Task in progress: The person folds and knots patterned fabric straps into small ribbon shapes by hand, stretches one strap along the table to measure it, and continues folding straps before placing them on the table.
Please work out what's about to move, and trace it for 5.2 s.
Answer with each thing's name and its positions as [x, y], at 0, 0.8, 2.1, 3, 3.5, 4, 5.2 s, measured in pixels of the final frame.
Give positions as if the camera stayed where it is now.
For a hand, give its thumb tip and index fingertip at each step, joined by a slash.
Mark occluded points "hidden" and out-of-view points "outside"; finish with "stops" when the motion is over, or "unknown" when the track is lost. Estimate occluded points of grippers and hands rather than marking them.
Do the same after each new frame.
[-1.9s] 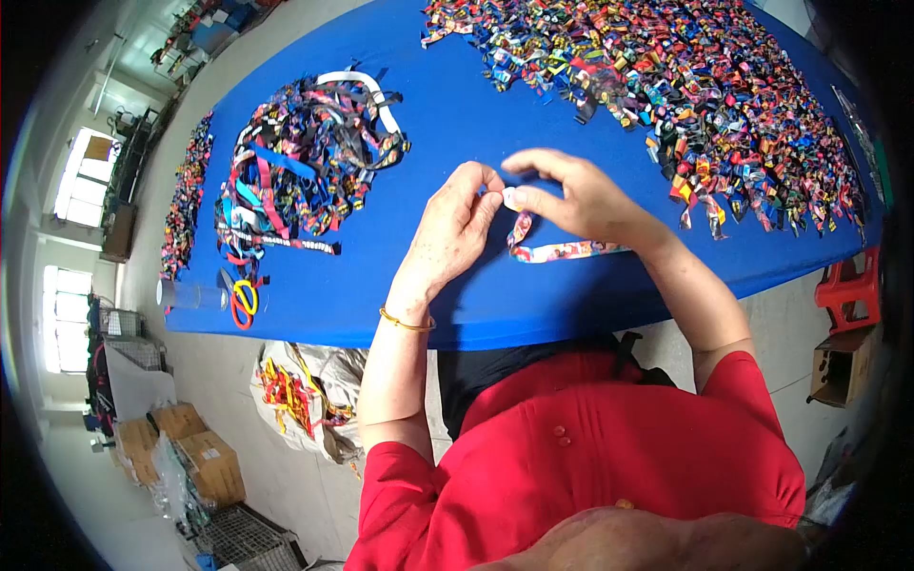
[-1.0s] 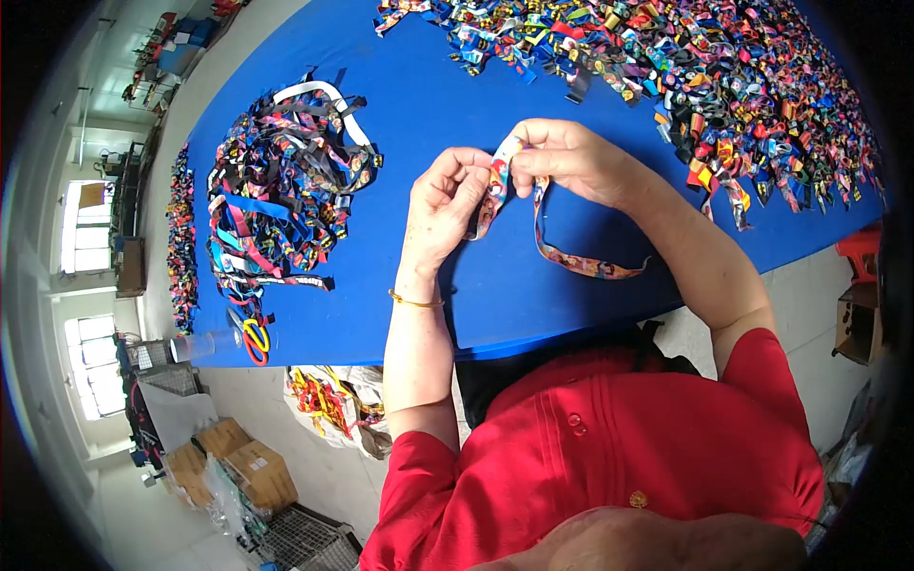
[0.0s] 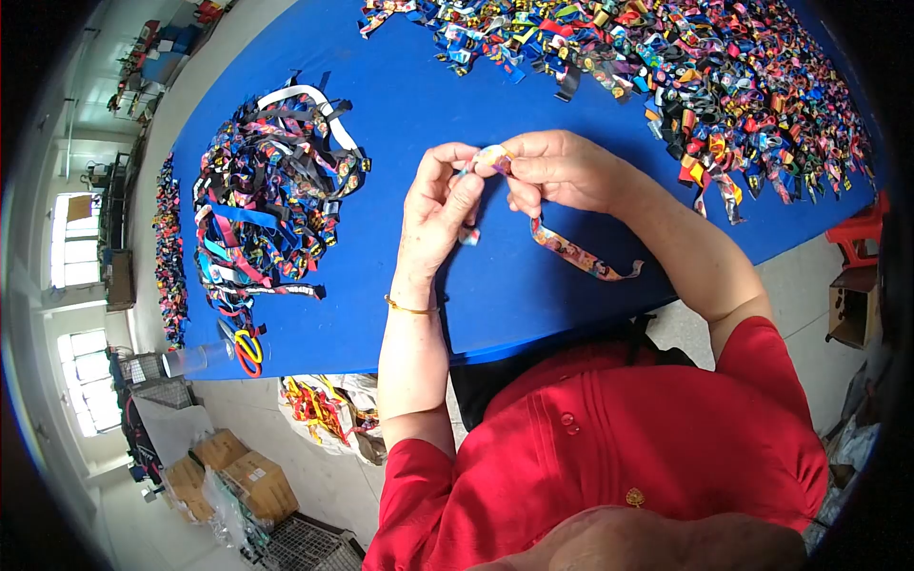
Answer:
pink and white patterned fabric strap: [537, 226] [543, 229] [549, 235] [463, 159] [509, 205] [520, 214] [518, 211]
left hand: [477, 179]/[476, 151] [473, 174]/[488, 163] [493, 181]/[503, 191] [397, 153]/[423, 155] [477, 176]/[488, 194] [507, 191]/[509, 211] [507, 194]/[507, 210]
right hand: [514, 164]/[481, 175] [510, 158]/[468, 143] [498, 197]/[468, 174] [514, 153]/[508, 165] [507, 158]/[492, 157] [499, 179]/[490, 171] [509, 162]/[496, 170]

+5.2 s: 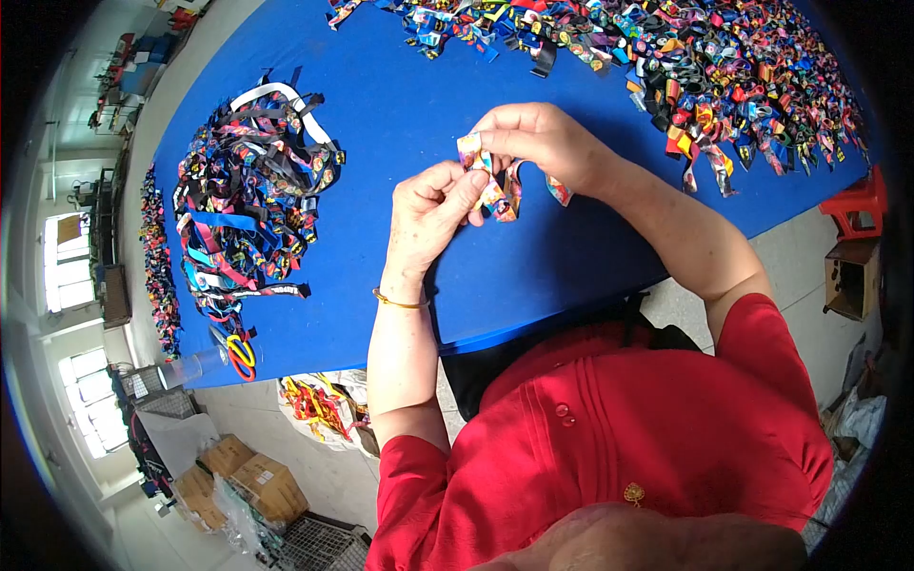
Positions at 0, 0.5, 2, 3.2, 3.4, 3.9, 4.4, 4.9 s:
pink and white patterned fabric strap: [496, 193] [498, 200] [428, 182] [462, 173] [461, 172] [464, 171] [458, 167] [448, 179]
left hand: [482, 176]/[484, 193] [487, 177]/[487, 190] [391, 158]/[408, 159] [449, 158]/[463, 161] [446, 158]/[460, 161] [453, 161]/[465, 168] [433, 154]/[448, 152] [404, 155]/[424, 147]
right hand: [482, 143]/[470, 153] [475, 150]/[471, 153] [494, 130]/[486, 123] [477, 151]/[473, 153] [477, 155]/[470, 153] [481, 158]/[473, 144] [478, 146]/[475, 112] [480, 135]/[476, 108]

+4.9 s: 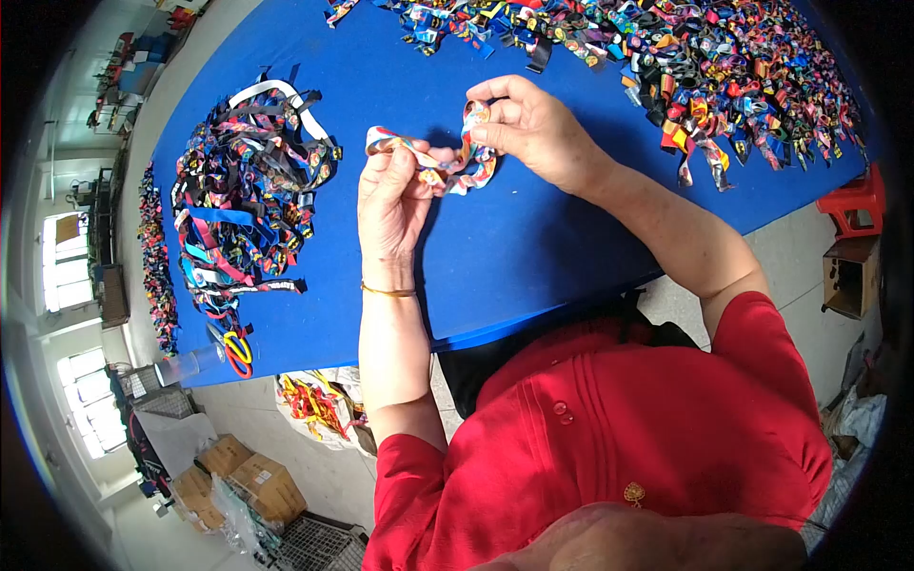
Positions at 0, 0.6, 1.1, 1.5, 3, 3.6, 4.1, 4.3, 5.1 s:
pink and white patterned fabric strap: [443, 171] [466, 166] [453, 164] [456, 171] [458, 157] [461, 165] [452, 160] stops
left hand: [400, 148]/[420, 140] [458, 165]/[461, 144] [433, 151]/[437, 142] [436, 151]/[440, 139] [448, 160]/[452, 153] [446, 158]/[448, 148] [414, 153]/[421, 142] [413, 151]/[425, 143] [431, 153]/[434, 144]
right hand: [475, 128]/[471, 102] [471, 154]/[463, 128] [468, 167]/[453, 150] [471, 160]/[473, 172] [473, 154]/[480, 165] [473, 154]/[471, 164] [472, 138]/[470, 147] [474, 138]/[471, 147] [470, 152]/[466, 158]

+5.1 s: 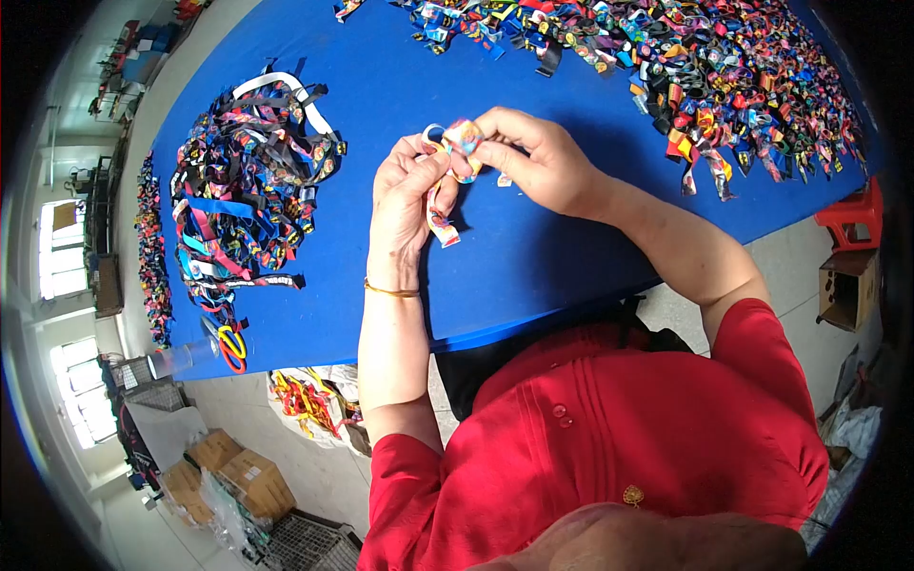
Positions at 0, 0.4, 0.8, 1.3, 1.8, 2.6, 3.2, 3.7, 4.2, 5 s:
pink and white patterned fabric strap: [457, 157] [457, 152] [466, 157] [469, 160] [481, 161] [467, 161] [466, 176] [463, 161] [468, 161] [479, 161]
left hand: [440, 151]/[443, 142] [451, 160]/[434, 157] [467, 167]/[461, 153] [463, 154]/[455, 155] [472, 158]/[464, 160] [451, 152]/[453, 159] [447, 150]/[446, 163] [466, 169]/[441, 171] [478, 171]/[449, 172] [473, 160]/[451, 171]
right hand: [480, 152]/[476, 158] [479, 160]/[470, 153] [483, 160]/[479, 158] [485, 153]/[484, 138] [476, 140]/[480, 152] [484, 154]/[480, 154] [490, 167]/[478, 164] [485, 172]/[476, 142] [485, 157]/[477, 143] [488, 139]/[488, 158]

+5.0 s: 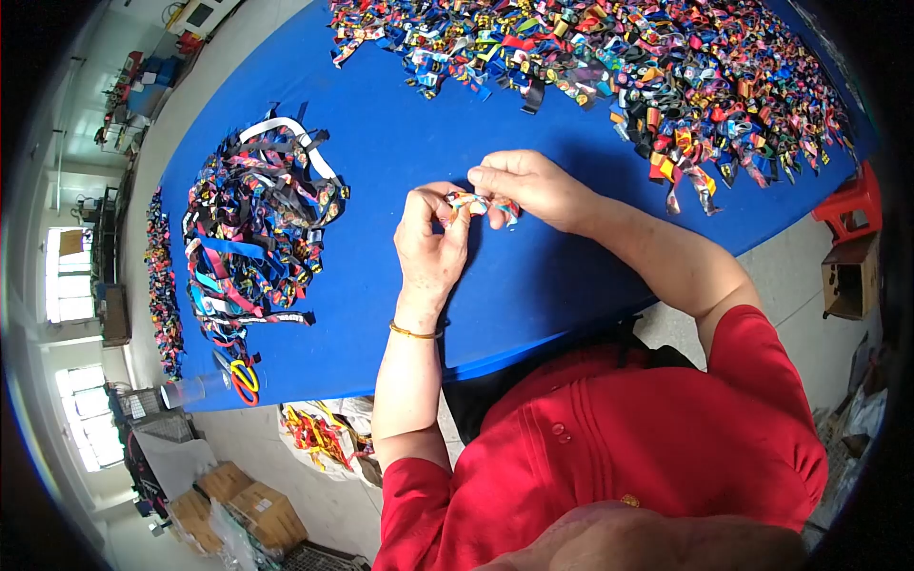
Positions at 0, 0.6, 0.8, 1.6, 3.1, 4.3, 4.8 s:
pink and white patterned fabric strap: [470, 203] [477, 206] [475, 204] [470, 181] [473, 215] [486, 226] [488, 231]
left hand: [465, 202]/[445, 214] [472, 206]/[457, 216] [474, 205]/[460, 216] [463, 204]/[458, 198] [459, 194]/[465, 181] [477, 208]/[481, 203] [477, 213]/[483, 210]
right hand: [477, 182]/[478, 198] [479, 189]/[478, 201] [480, 184]/[479, 195] [486, 164]/[488, 158] [474, 191]/[475, 188] [490, 198]/[490, 193] [486, 190]/[489, 185]

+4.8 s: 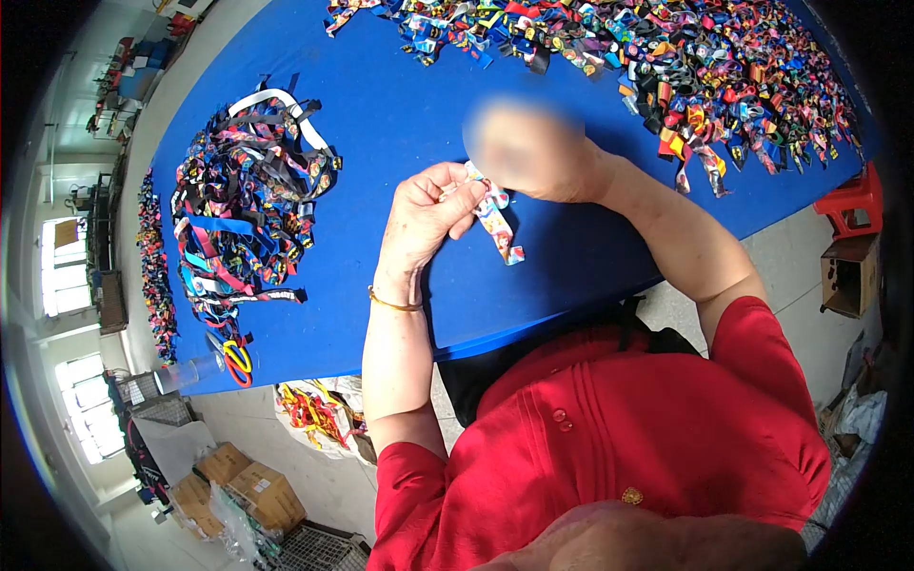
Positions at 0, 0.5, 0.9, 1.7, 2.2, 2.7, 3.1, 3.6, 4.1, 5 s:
pink and white patterned fabric strap: [490, 203] [493, 202] [488, 200] [488, 194] [488, 194] [487, 185] [472, 187] [467, 181] [460, 157] [453, 147]
left hand: [478, 183]/[483, 180] [482, 183]/[482, 186] [482, 181]/[483, 184] [484, 187]/[482, 194] [481, 191]/[485, 190] [484, 184]/[487, 182] [469, 178]/[465, 178] [469, 179]/[462, 172] [430, 153]/[447, 156] [442, 153]/[464, 148]
right hand: [488, 158]/[491, 152] [483, 170]/[488, 161] [472, 160]/[482, 158] [483, 166]/[472, 167] [479, 169]/[477, 170] [475, 149]/[471, 150] [472, 183]/[484, 175] [471, 177]/[476, 172] [473, 138]/[469, 143] [470, 132]/[470, 141]

